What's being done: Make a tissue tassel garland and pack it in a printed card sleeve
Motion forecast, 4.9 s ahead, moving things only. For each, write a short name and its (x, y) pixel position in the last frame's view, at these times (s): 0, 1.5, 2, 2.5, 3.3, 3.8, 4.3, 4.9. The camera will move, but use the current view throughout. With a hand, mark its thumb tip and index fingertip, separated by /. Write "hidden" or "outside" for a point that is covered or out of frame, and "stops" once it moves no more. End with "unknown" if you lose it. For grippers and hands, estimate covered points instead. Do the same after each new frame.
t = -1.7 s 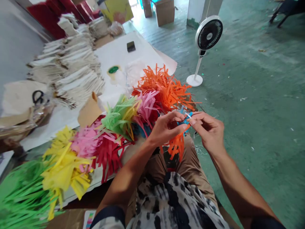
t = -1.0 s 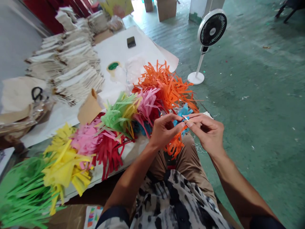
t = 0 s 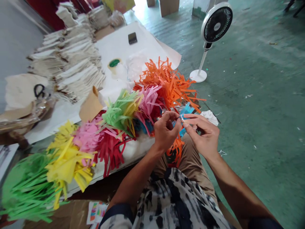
white garland ribbon: (183, 119) (183, 117) (184, 117) (181, 120) (180, 122) (181, 121) (181, 121) (199, 112)
orange tissue tassel: (176, 149) (178, 142) (177, 140) (175, 142) (177, 143) (176, 143) (177, 144) (192, 166)
blue tissue tassel: (186, 114) (186, 118) (185, 114) (185, 114) (184, 115) (184, 115) (187, 117) (180, 150)
left hand: (181, 120)/(179, 120) (185, 122)/(180, 121) (178, 115)/(176, 119) (177, 116)/(175, 120) (175, 117)/(176, 117) (178, 118)/(175, 118) (180, 119)/(178, 120) (171, 136)/(174, 144)
right hand: (186, 123)/(183, 124) (187, 119)/(185, 122) (187, 121)/(184, 122) (184, 123)/(181, 124) (182, 124)/(181, 125) (183, 123)/(182, 125) (183, 125)/(183, 121) (196, 117)/(195, 122)

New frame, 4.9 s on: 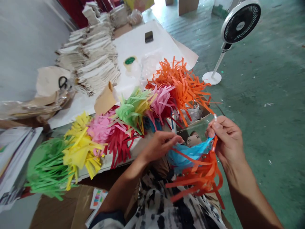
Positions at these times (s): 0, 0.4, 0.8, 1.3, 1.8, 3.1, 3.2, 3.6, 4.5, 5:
white garland ribbon: (215, 118) (195, 119) (192, 117) (201, 118) (194, 118) (190, 121) (190, 122) (191, 129) (202, 122) (210, 111)
orange tissue tassel: (203, 173) (193, 160) (192, 156) (192, 155) (196, 154) (197, 156) (197, 156) (197, 156) (190, 159) (190, 156)
blue tissue tassel: (190, 155) (188, 147) (187, 145) (190, 142) (190, 143) (190, 146) (190, 147) (191, 147) (192, 145) (197, 136)
red tissue tassel: hidden (172, 117) (159, 102) (188, 119) (186, 122) (187, 127) (187, 127) (189, 128) (182, 126) (178, 139)
left hand: (181, 139)/(183, 147) (171, 121)/(179, 122) (154, 91)/(153, 91) (194, 120)/(189, 117) (193, 123)/(187, 120) (187, 115)/(184, 119) (188, 117)/(184, 122) (194, 124)/(186, 126) (195, 135)/(192, 132) (156, 127)/(163, 125)
right hand: (211, 122)/(209, 127) (194, 124)/(194, 126) (190, 121)/(190, 123) (198, 122)/(197, 122) (193, 123)/(192, 123) (191, 125)/(191, 129) (191, 125)/(190, 128) (191, 127)/(190, 131) (197, 125)/(198, 125) (204, 114)/(206, 114)

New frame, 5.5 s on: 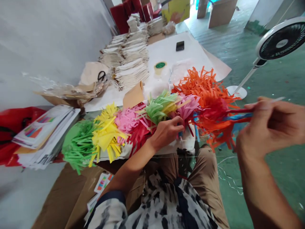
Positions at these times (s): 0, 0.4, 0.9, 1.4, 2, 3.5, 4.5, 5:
white garland ribbon: (276, 100) (220, 116) (220, 116) (211, 119) (203, 123) (189, 118) (189, 120) (187, 122)
orange tissue tassel: (220, 130) (210, 135) (208, 131) (207, 136) (203, 138) (190, 134) (192, 143) (192, 144)
blue tissue tassel: (237, 117) (219, 127) (216, 128) (214, 154) hidden (197, 135) (227, 141) (227, 142)
red tissue tassel: (215, 111) (210, 116) (212, 114) (216, 111) (212, 113) (197, 107) (199, 112) (197, 113)
pink tissue tassel: (188, 107) (188, 104) (200, 108) (197, 112) (193, 113) (187, 113) (188, 116) (185, 115)
left hand: (179, 127)/(184, 129) (189, 122)/(189, 123) (206, 109)/(205, 108) (207, 125)/(202, 124) (204, 129)/(200, 127) (183, 110)/(184, 119) (186, 121)/(183, 121) (185, 123)/(184, 122)
right hand: (254, 105)/(251, 104) (224, 112)/(224, 112) (218, 119)/(217, 118) (210, 122)/(208, 120) (203, 124)/(200, 124) (190, 119)/(186, 117) (188, 122)/(187, 124) (188, 124)/(186, 127)

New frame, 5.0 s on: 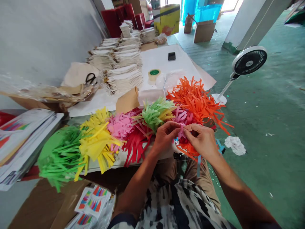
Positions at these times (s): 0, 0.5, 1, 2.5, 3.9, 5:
white garland ribbon: (183, 127) (183, 123) (229, 110) (189, 119) (185, 118) (179, 118)
orange tissue tassel: (189, 148) (192, 147) (203, 142) (190, 147) stops
blue tissue tassel: (219, 145) (219, 144) (213, 136) (216, 144) (213, 143) (213, 140)
pink tissue tassel: (181, 121) (181, 124) (193, 128) (179, 125) (179, 132) (177, 133)
yellow tissue tassel: (166, 115) (166, 115) (166, 115) (156, 107) (163, 110) (161, 109)
left hand: (183, 129)/(180, 128) (180, 125)/(180, 125) (174, 133)/(178, 129) (147, 91)/(146, 93) (185, 126)/(179, 123) (175, 114)/(175, 118)
right hand: (184, 129)/(183, 132) (183, 128)/(181, 125) (223, 113)/(221, 116) (188, 124)/(187, 124) (185, 121)/(183, 121) (179, 123)/(177, 123)

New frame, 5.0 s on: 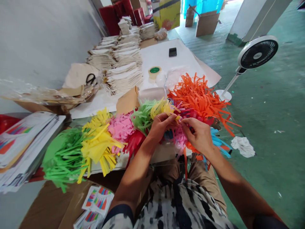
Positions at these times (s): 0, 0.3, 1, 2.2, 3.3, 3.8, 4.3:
white garland ribbon: (182, 119) (182, 120) (185, 120) (202, 114) (192, 118) (190, 120) (189, 120)
blue tissue tassel: (219, 142) (220, 142) (221, 143) (199, 138) (225, 148) (225, 146) (224, 146)
pink tissue tassel: (180, 135) (180, 136) (181, 137) (184, 128) (186, 135) (187, 137) (185, 140)
yellow tissue tassel: (163, 109) (162, 109) (163, 109) (167, 118) (164, 111) stops
light green tissue tassel: (143, 117) (143, 117) (143, 117) (142, 116) (176, 131) (176, 139) (174, 144)
left hand: (177, 115)/(177, 118) (181, 119)/(178, 120) (185, 121)/(182, 120) (142, 134)/(148, 136) (187, 124)/(184, 122) (190, 124)/(185, 122) (190, 125)/(185, 127)
right hand: (182, 124)/(180, 124) (182, 124)/(181, 124) (184, 124)/(182, 124) (199, 117)/(199, 118) (193, 120)/(191, 121) (190, 121)/(188, 120) (189, 121)/(186, 121)

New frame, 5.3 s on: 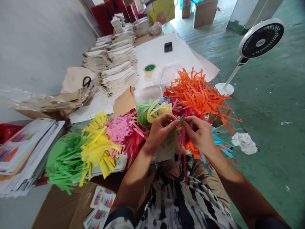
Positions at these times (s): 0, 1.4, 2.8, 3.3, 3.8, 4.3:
white garland ribbon: (183, 120) (188, 117) hidden hidden (185, 129) (185, 124)
blue tissue tassel: (221, 142) (223, 146) (215, 140) (216, 139) (222, 146) (219, 147)
red tissue tassel: hidden hidden (202, 127) (190, 117) (184, 112) (183, 110)
yellow tissue tassel: (160, 111) (159, 112) (161, 114) (168, 125) (163, 123) hidden
light green tissue tassel: (169, 144) (172, 145) (166, 152) (163, 150) (165, 144) (162, 152)
orange tissue tassel: hidden hidden (201, 101) (198, 90) (155, 95) (161, 115)
left hand: (181, 121)/(177, 122) (180, 124)/(180, 121) (205, 117)/(201, 122) (203, 95)/(205, 95) (162, 85)/(160, 85) (181, 126)/(177, 124)
right hand: (182, 122)/(180, 122) (187, 120)/(186, 119) (181, 145)/(178, 146) (179, 139)/(177, 140) (186, 128)/(183, 131) (185, 125)/(184, 127)

